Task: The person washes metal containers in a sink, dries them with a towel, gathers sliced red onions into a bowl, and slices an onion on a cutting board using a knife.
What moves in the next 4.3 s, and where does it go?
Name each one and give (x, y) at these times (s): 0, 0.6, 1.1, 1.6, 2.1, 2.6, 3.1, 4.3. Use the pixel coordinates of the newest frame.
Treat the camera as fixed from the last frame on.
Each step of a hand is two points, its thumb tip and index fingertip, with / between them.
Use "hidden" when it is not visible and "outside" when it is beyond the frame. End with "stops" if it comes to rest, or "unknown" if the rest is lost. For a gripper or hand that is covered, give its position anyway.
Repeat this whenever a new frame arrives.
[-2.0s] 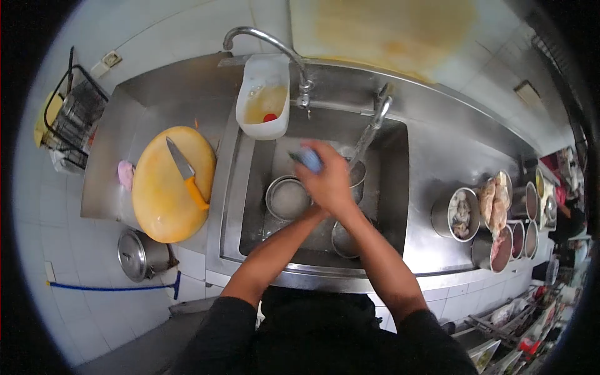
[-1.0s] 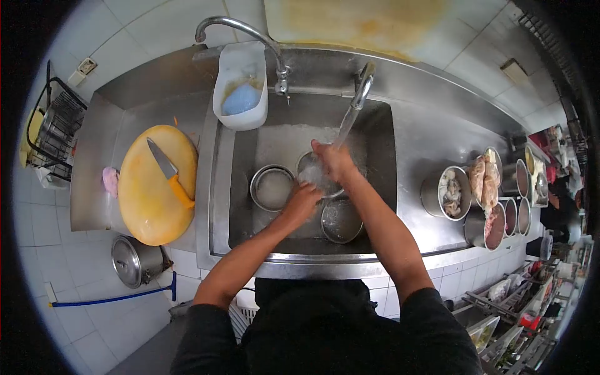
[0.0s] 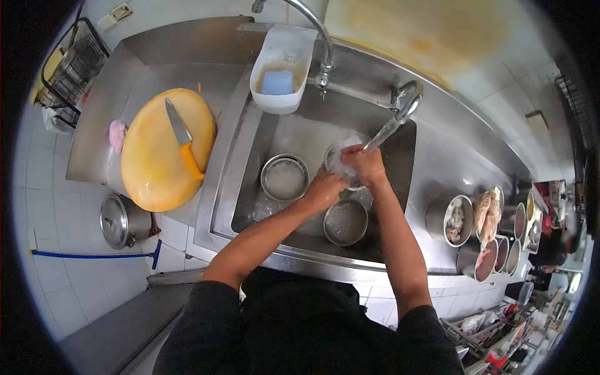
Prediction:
cylindrical steel container: (347, 166) (323, 195) (351, 174) (351, 166) (341, 190) (339, 193) (292, 206) (330, 262)
chrome faucet: (408, 98) (408, 98) (408, 98) (408, 98) (408, 98) (405, 100) (403, 100) (438, 136)
left hand: (336, 193)/(339, 189) (309, 197)/(307, 200) (335, 199)/(340, 197) (339, 188)/(343, 187) (337, 191)/(335, 190) (323, 188)/(320, 191) (255, 229)/(267, 225) (292, 288)/(305, 277)
right hand: (346, 156)/(343, 154) (347, 158)/(345, 157) (351, 151)/(351, 152) (352, 163)/(350, 158) (353, 163)/(350, 159) (395, 116)/(400, 101) (395, 109)/(399, 110) (448, 274)/(447, 269)

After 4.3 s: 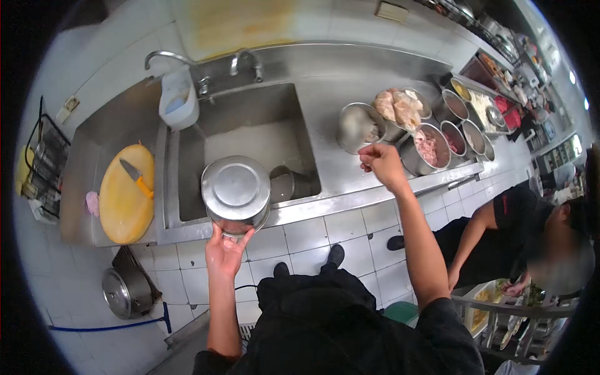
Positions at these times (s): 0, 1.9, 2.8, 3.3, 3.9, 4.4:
cylindrical steel container: (236, 192) (535, 176) (536, 159) (529, 144) (551, 169) (554, 177)
left hand: (213, 225)/(225, 216) (531, 170)/(533, 175) (534, 152)/(533, 154) (529, 145)/(529, 145) (550, 165)/(549, 165) (553, 175)/(553, 175)
right hand: (363, 157)/(360, 154) (528, 237)/(527, 237) (524, 231)/(524, 233) (531, 188)/(530, 189) (536, 204)/(535, 206) (554, 179)/(555, 180)

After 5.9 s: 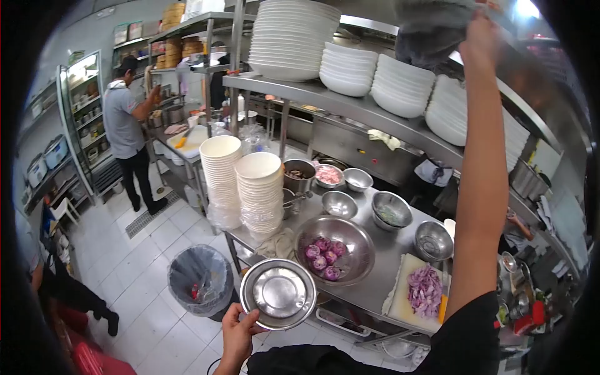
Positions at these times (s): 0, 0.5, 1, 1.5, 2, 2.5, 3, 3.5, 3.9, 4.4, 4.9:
cylindrical steel container: (278, 293) (388, 284) (363, 319) (382, 325) (366, 322) (417, 272) (423, 255) (408, 292) (351, 271) (256, 279) (279, 301)
grey towel: (431, 31) (500, 136) (371, 318) (379, 344) (376, 317) (400, 298) (415, 288) (403, 294) (364, 280) (394, 124) (386, 71)
left hand: (257, 311)/(253, 312) (359, 286)/(354, 287) (350, 315)/(354, 302) (362, 321)/(371, 305) (360, 311)/(359, 309) (403, 294)/(402, 290) (404, 276)/(400, 276) (383, 291)/(387, 279) (330, 282)/(333, 264) (231, 292)/(231, 284) (249, 313)/(247, 310)

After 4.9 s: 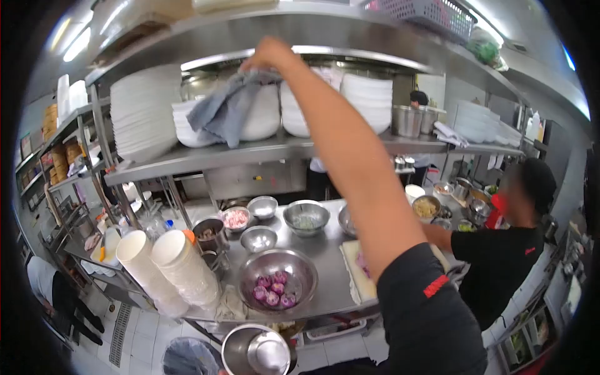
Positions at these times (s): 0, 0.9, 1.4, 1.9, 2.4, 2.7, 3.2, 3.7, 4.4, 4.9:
cylindrical steel container: (256, 352) (348, 280) (336, 260) (356, 293) (403, 309) (402, 306) (398, 312) (404, 304) (396, 312) (398, 306)
grey towel: (230, 106) (215, 121) hidden hidden hidden hidden hidden hidden hidden hidden
sliced red onions: (363, 262) (363, 262) (363, 262) (363, 262) (378, 262) (377, 262) (375, 262) (381, 264) (381, 264) (374, 264)
left hand: (241, 374)/(238, 373) (339, 293)/(334, 296) (331, 272)/(329, 275) (346, 303)/(343, 303) (397, 319)/(393, 319) (398, 315)/(395, 318) (391, 323)/(389, 326) (399, 313)/(396, 315) (393, 322)/(389, 323) (393, 317)/(390, 317)
right hand: (245, 73)/(259, 59) (407, 265)/(409, 256) (418, 258)/(420, 249) (390, 276)/(399, 246) (398, 272)/(398, 260) (400, 299)/(403, 284) (383, 258)/(384, 241) (401, 273)/(399, 262) (408, 291)/(408, 291) (390, 273)/(389, 261)

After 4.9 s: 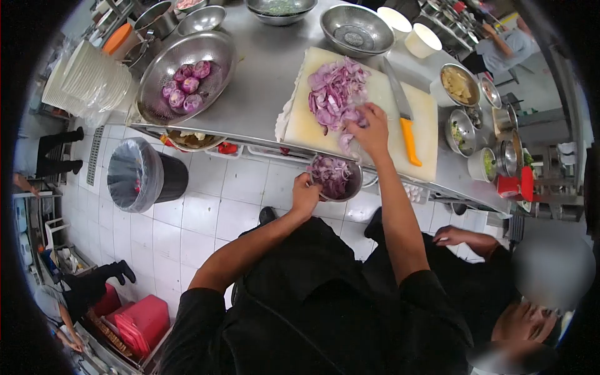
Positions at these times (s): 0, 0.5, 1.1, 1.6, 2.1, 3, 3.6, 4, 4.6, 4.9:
cylindrical steel container: (336, 176) (331, 178) (329, 179) (332, 176) (340, 178) (325, 180) (331, 175) (324, 179) (318, 177) (318, 173)
sliced red onions: (338, 97) (341, 93) (331, 106) (343, 111) (341, 114) (336, 115) (344, 141) (332, 159) (317, 176) (317, 173)
left hand: (321, 186)/(317, 184) (317, 190)/(313, 183) (313, 191)/(308, 183) (316, 186)/(314, 179) (324, 186)/(321, 182) (308, 191)/(304, 190) (314, 183)/(311, 181) (311, 187)/(308, 183) (300, 188)/(296, 185) (300, 184)/(297, 180)
right hand: (348, 124)/(359, 107) (346, 160)/(354, 147) (325, 85)/(328, 69) (357, 91)/(366, 76) (363, 134)/(370, 119) (305, 95)/(316, 72) (354, 124)/(358, 108) (335, 163)/(341, 149) (363, 86)/(373, 76) (336, 110)/(337, 107)

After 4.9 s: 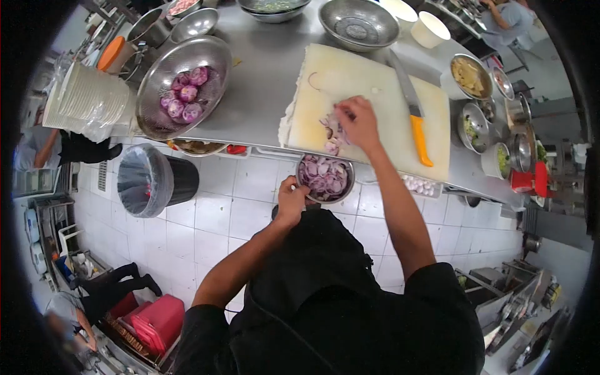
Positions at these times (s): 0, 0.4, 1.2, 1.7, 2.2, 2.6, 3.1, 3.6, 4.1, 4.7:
cylindrical steel container: (325, 176) (325, 181) (314, 180) (311, 181) (304, 183) (302, 181) (298, 185) (267, 201) (293, 99) (324, 100)
sliced red onions: (325, 175) (325, 181) (313, 180) (311, 181) (304, 183) (302, 181) (291, 186) (267, 201) (293, 99) (323, 102)
left hand: (307, 189)/(304, 185) (307, 192)/(304, 189) (299, 193)/(295, 190) (295, 195)/(291, 193) (288, 199)/(284, 198) (287, 195)/(283, 196) (285, 200)/(280, 199) (246, 223)/(239, 222) (267, 134)/(257, 134) (304, 123)/(294, 126)
right hand: (341, 111)/(342, 107) (348, 143)/(349, 142) (320, 167)/(320, 159) (335, 149)/(340, 145) (309, 79)/(312, 78) (309, 162)/(314, 159) (293, 182)/(291, 179) (368, 118)/(369, 113) (340, 94)/(339, 73) (362, 98)/(359, 91)

